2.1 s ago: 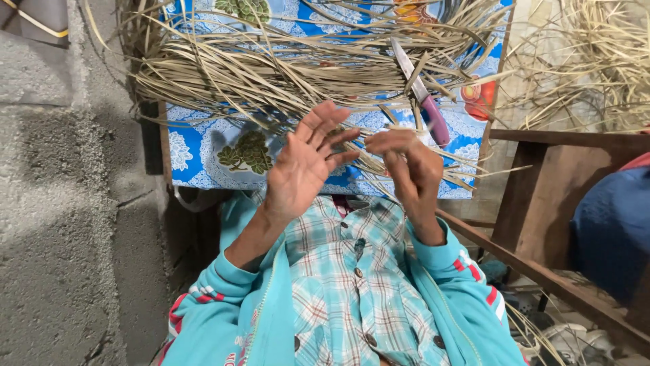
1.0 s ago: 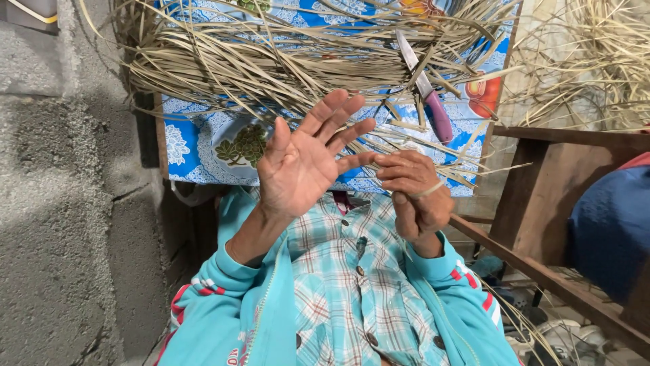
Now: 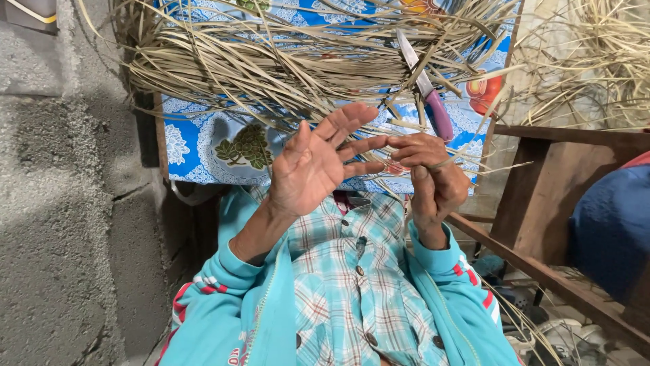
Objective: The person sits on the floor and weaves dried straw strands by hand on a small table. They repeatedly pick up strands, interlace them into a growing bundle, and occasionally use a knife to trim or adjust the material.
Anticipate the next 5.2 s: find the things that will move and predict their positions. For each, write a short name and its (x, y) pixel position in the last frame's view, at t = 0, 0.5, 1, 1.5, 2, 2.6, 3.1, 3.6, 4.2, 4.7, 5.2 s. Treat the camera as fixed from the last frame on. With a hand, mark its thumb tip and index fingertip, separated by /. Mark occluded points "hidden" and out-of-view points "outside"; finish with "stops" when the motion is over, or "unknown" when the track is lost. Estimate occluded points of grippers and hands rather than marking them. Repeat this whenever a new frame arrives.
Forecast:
long dried straw strand: (447, 163) (463, 145) (458, 137) (459, 138) (423, 143) (406, 136) (396, 160) (382, 160) (394, 155) (391, 155) (403, 138)
left hand: (303, 125)/(364, 108) (317, 130)/(373, 115) (332, 130)/(385, 125) (354, 139)/(387, 134) (380, 151)/(372, 118) (380, 139)/(368, 106) (372, 129)/(362, 99) (382, 130)/(370, 95) (383, 129)/(371, 95) (393, 134)/(385, 99) (402, 142)/(406, 133)
right hand: (418, 166)/(401, 163) (435, 151)/(415, 149) (441, 146)/(417, 146) (437, 149)/(415, 150) (450, 145)/(432, 153) (447, 137)/(436, 148) (440, 152)/(430, 166) (422, 149)/(413, 159) (410, 138)/(397, 143) (403, 140)/(390, 141) (390, 150)/(387, 161)

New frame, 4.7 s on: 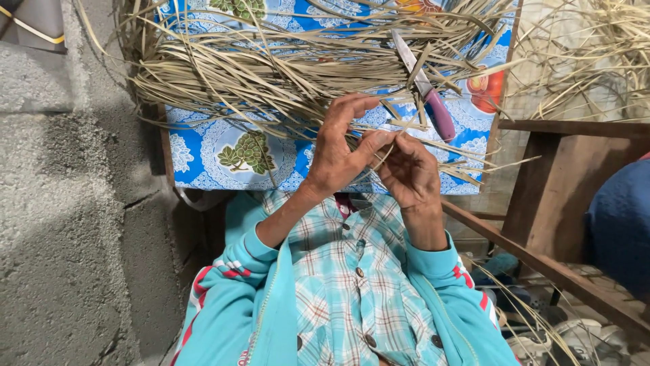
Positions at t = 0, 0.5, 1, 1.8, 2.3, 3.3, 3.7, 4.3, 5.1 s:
long dried straw strand: (388, 153) (400, 135) (392, 121) (251, 26) (340, 69) outside hidden hidden hidden
left hand: (387, 132)/(378, 97) (398, 139)/(402, 130) (398, 130)/(400, 131) (296, 82)/(293, 80) (356, 103)/(358, 106) outside (392, 110)/(398, 104) (401, 113)/(398, 116) (412, 73)/(408, 75)
right hand: (401, 138)/(387, 139) (388, 148)/(385, 159) (394, 155)/(384, 162) (484, 150)/(478, 150) (488, 91)/(502, 32) (513, 83)/(505, 67) (418, 113)/(421, 112) (418, 114)/(429, 115) (435, 72)/(434, 83)

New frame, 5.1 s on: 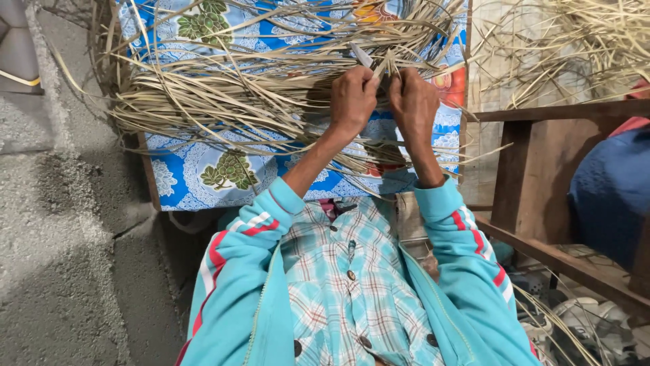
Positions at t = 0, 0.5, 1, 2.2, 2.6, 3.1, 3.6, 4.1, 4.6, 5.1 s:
small bunch of straw offcuts: (386, 66) (371, 63) (361, 63) (325, 122) (296, 134) (261, 157) (180, 205) (175, 244) (160, 210) hidden
left hand: (377, 80)/(373, 83) (380, 66)/(373, 81) (370, 65)/(368, 85) (330, 125)/(339, 105) (321, 141)/(326, 131) (290, 156)/(292, 147) (191, 203)/(216, 217) (176, 243)/(191, 234) (169, 203)/(179, 207) (202, 194)/(200, 191)
right hand: (397, 77)/(399, 87) (381, 85)/(384, 89) (375, 99)/(370, 100) (340, 124)/(334, 124) (302, 138)/(293, 139) (270, 160)/(257, 156) (260, 229)/(260, 230) (201, 241)/(217, 242) (231, 244)/(227, 240) (246, 232)/(246, 233)

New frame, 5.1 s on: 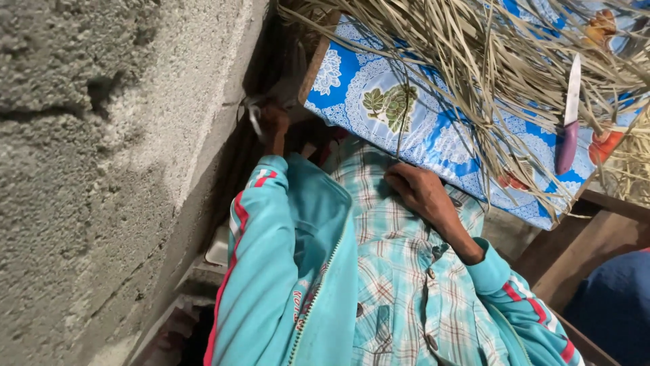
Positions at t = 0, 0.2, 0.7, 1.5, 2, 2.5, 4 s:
purple-handled knife: (571, 115) (571, 115) (571, 115) (571, 115) (571, 115) (623, 127) outside
left hand: (277, 114)/(276, 110) (278, 127)/(281, 125) (272, 149)/(272, 148) (325, 153)/(312, 156) (521, 165)/(517, 161) (601, 117)/(608, 118) (643, 93)/(633, 100)
right hand: (391, 180)/(386, 180) (390, 177)/(386, 178) (389, 172)/(384, 174) (529, 124)/(534, 117) (593, 126)/(612, 116) (629, 139)/(646, 128) outside

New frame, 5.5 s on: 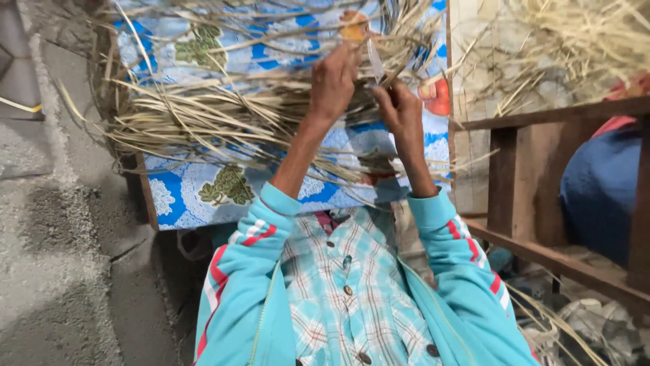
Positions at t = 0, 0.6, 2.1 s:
purple-handled knife: (381, 81) (368, 91) (368, 91)
long dried straw strand: (360, 51) (385, 89) (428, 101)
left hand: (348, 51)/(351, 64) (352, 69)/(355, 70) (384, 122)/(386, 149)
right hand: (374, 88)/(384, 94) (398, 78)/(397, 85) (411, 104)/(373, 111)

